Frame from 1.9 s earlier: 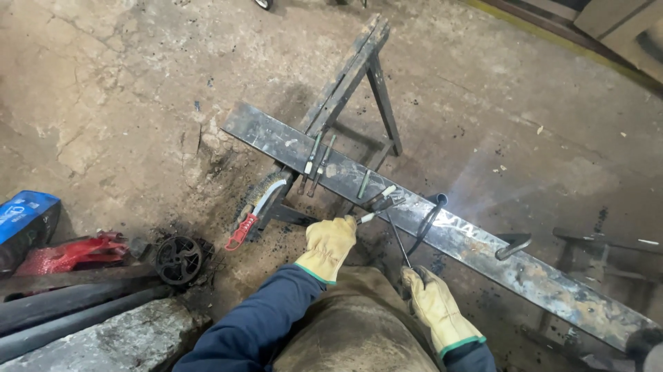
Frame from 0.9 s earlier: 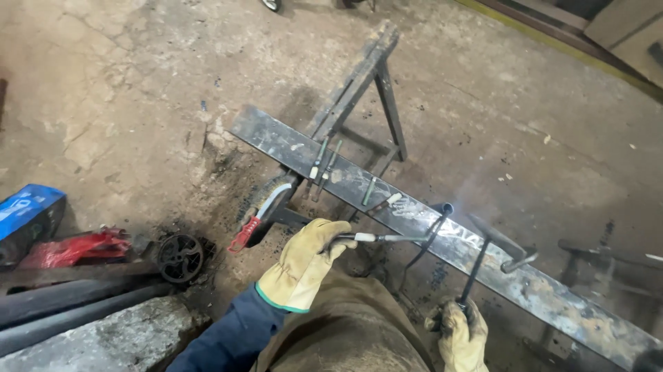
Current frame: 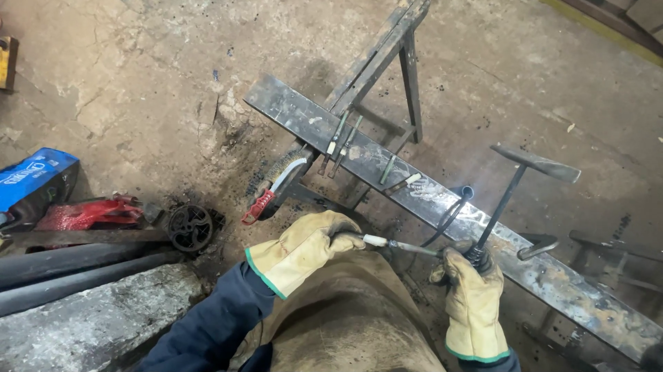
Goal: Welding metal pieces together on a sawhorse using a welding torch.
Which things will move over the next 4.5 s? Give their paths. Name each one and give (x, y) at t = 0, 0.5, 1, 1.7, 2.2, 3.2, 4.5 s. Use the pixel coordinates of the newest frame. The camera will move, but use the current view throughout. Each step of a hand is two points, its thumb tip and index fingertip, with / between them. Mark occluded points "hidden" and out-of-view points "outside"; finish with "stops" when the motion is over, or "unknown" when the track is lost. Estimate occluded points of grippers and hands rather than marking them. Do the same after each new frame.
chipping hammer with spring handle: (499, 210) (503, 206) (499, 204) (494, 199) (454, 241) (409, 243) (507, 194)
long welded rod with white sleeve: (385, 243) (387, 244) (384, 245) (387, 248) (389, 203) (385, 206) (396, 243)
left hand: (359, 246)/(356, 237) (353, 240)/(358, 239) (354, 229)/(359, 235) (362, 239)/(354, 248) (366, 211)/(363, 216) (353, 235)/(362, 198) (367, 232)/(354, 271)
right hand: (454, 254)/(457, 248) (459, 253)/(459, 246) (457, 255)/(456, 248) (453, 249)/(456, 246) (447, 271)/(447, 264) (417, 278)/(413, 278) (451, 235)/(459, 233)

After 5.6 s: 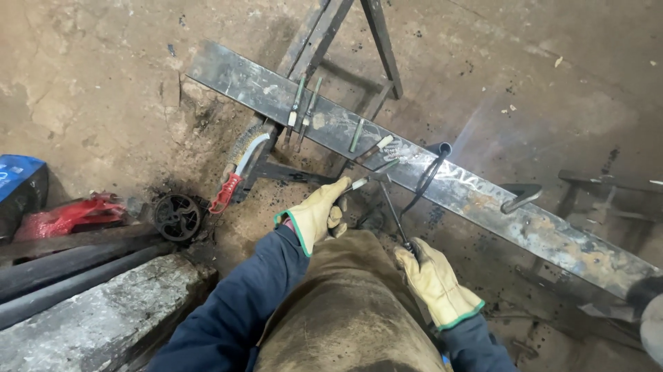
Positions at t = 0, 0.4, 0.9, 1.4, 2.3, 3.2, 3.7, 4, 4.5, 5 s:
chipping hammer with spring handle: (395, 215) (397, 217) (397, 218) (505, 167) (508, 164) (510, 160) (532, 139) (541, 135) (545, 142) (543, 156)
long welded rod with white sleeve: (366, 180) (364, 179) (364, 179) (387, 224) (385, 236) (387, 233) (404, 237) (407, 241) (409, 236) (404, 232)
left hand: (344, 177)/(338, 199) (342, 176)/(339, 200) (342, 177)/(340, 201) (355, 214)/(338, 250) (351, 229)/(336, 271) (356, 238)/(360, 252) (373, 279)/(363, 254) (366, 301)/(370, 277) (372, 266)/(361, 261) (345, 240)/(344, 236)
right hand: (402, 252)/(404, 250) (400, 253)/(404, 252) (402, 254)/(405, 254) (443, 220)/(452, 217) (447, 218)/(457, 219) (450, 219)/(456, 218) (470, 209)/(479, 200) (478, 209)/(487, 194) (487, 218)/(496, 202) (488, 231)/(490, 216)

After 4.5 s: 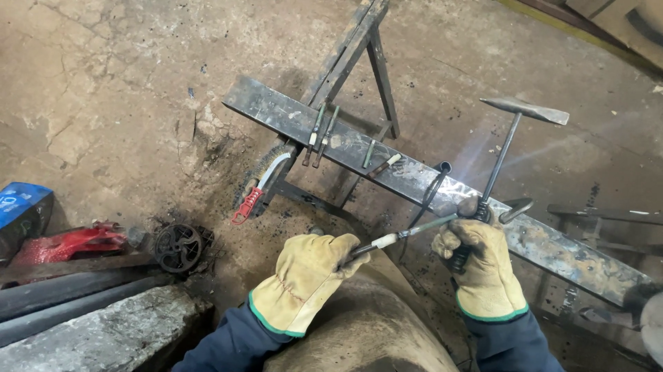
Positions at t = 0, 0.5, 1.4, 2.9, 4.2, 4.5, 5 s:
chipping hammer with spring handle: (501, 157) (498, 172) (513, 177) (522, 173) (538, 143) (533, 157) (501, 163)
long welded rod with white sleeve: (395, 237) (388, 236) (386, 237) (391, 242) (376, 106) (356, 97) (307, 129)
left hand: (363, 260)/(353, 255) (338, 238)/(338, 233) (347, 237)/(339, 229) (344, 246)/(349, 230) (377, 151)/(388, 152) (347, 133)/(351, 132) (317, 158)/(319, 164)
right hand: (460, 222)/(467, 209) (463, 237)/(463, 224) (459, 245)/(472, 236) (468, 244)/(464, 229) (474, 196)/(472, 195) (473, 208)/(477, 201) (452, 222)/(454, 218)

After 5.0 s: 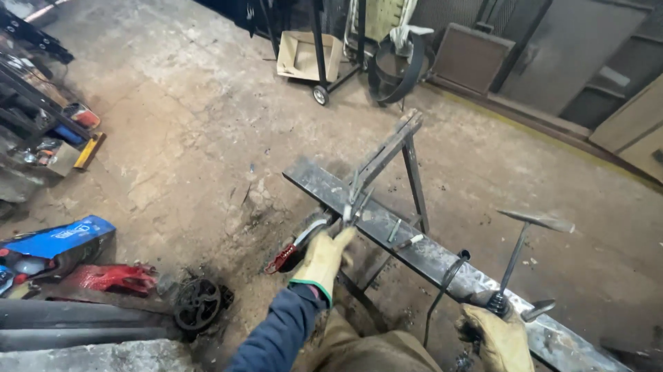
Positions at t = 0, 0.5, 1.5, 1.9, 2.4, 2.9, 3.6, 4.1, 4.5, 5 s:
chipping hammer with spring handle: (514, 256) (456, 263) (334, 192) (305, 187) (333, 160) stops
long welded rod with white sleeve: (349, 207) (353, 214) (380, 203) stops
short rod with white sleeve: (409, 242) (409, 242) (409, 242) (409, 242) (409, 249) (423, 273) (477, 310) (498, 302) (490, 299) (494, 296)
metal C-clamp: (539, 309) (539, 309) (539, 309) (539, 309) (539, 309) (539, 309) (539, 309) (539, 309) (508, 292) (474, 272)
left hand: (354, 231)/(353, 237) (354, 239)/(356, 251) (330, 220)/(325, 214) (302, 191)/(296, 195) (329, 199)/(325, 190) (407, 274)/(409, 269) (473, 290)/(468, 292) (505, 298)/(487, 289) (504, 294)/(488, 284) (478, 271)/(477, 266)
right hand: (471, 308)/(474, 304) (428, 318)/(433, 312) (350, 303)/(363, 275) (391, 286)/(419, 257) (421, 262)/(419, 242) (426, 291)/(442, 281) (465, 329)/(478, 321) (444, 348)/(459, 349) (465, 346)/(481, 341) (476, 307)/(500, 309)

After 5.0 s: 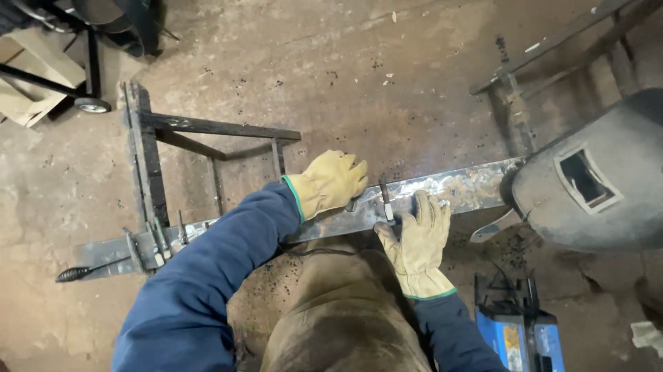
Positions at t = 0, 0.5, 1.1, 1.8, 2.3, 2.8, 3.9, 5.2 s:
short rod with white sleeve: (386, 202) (374, 201) (376, 209) (376, 205) (363, 195) stops
metal C-clamp: (354, 196) (357, 193) (369, 196) stops
left hand: (359, 187)/(358, 179) (353, 187)/(350, 185) (355, 193)/(356, 185) (352, 191)/(357, 186) (350, 193)/(355, 190) (351, 195)/(351, 192) (350, 196)/(353, 194) (344, 199)/(348, 192)
right hand: (380, 227)/(398, 212) (374, 216)/(395, 206) (372, 219)/(387, 214) (370, 216)/(386, 211) (374, 235)/(391, 227) (408, 232)/(399, 216) (383, 210)/(393, 205) (379, 221)/(389, 211)

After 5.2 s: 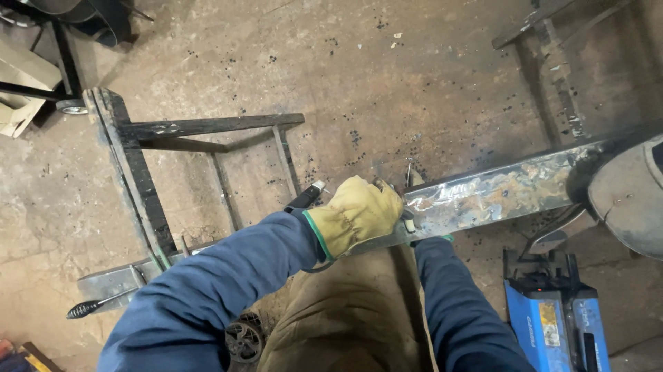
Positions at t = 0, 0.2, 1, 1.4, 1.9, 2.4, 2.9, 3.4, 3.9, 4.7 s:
short greenish metal rod: hidden hidden (182, 259) (203, 245) (359, 264) (405, 214) (409, 215) (436, 211) (443, 215) (442, 216)
black welding electrode holder with white tip: (307, 196) (307, 196) (307, 196) (307, 196) (307, 196) (301, 186) (296, 176) (243, 182) (325, 214) (333, 212)
metal C-clamp: (402, 211) (395, 206) (390, 165) stops
left hand: (375, 218)/(379, 207) (371, 207)/(375, 193) (169, 283)/(155, 279) (217, 255)/(214, 258) (366, 268)/(371, 256) (297, 174)/(280, 165) (298, 184)/(294, 182) (268, 225)/(276, 213) (322, 259)/(326, 245) (329, 255)/(332, 235)
right hand: (408, 213)/(417, 200) (410, 212)/(420, 198) (439, 232)/(422, 244) (365, 273)/(371, 246) (362, 288)/(373, 269) (416, 237)/(397, 238) (425, 233)/(413, 239) (441, 236)/(439, 239) (448, 238)/(449, 245) (449, 237)/(445, 239)

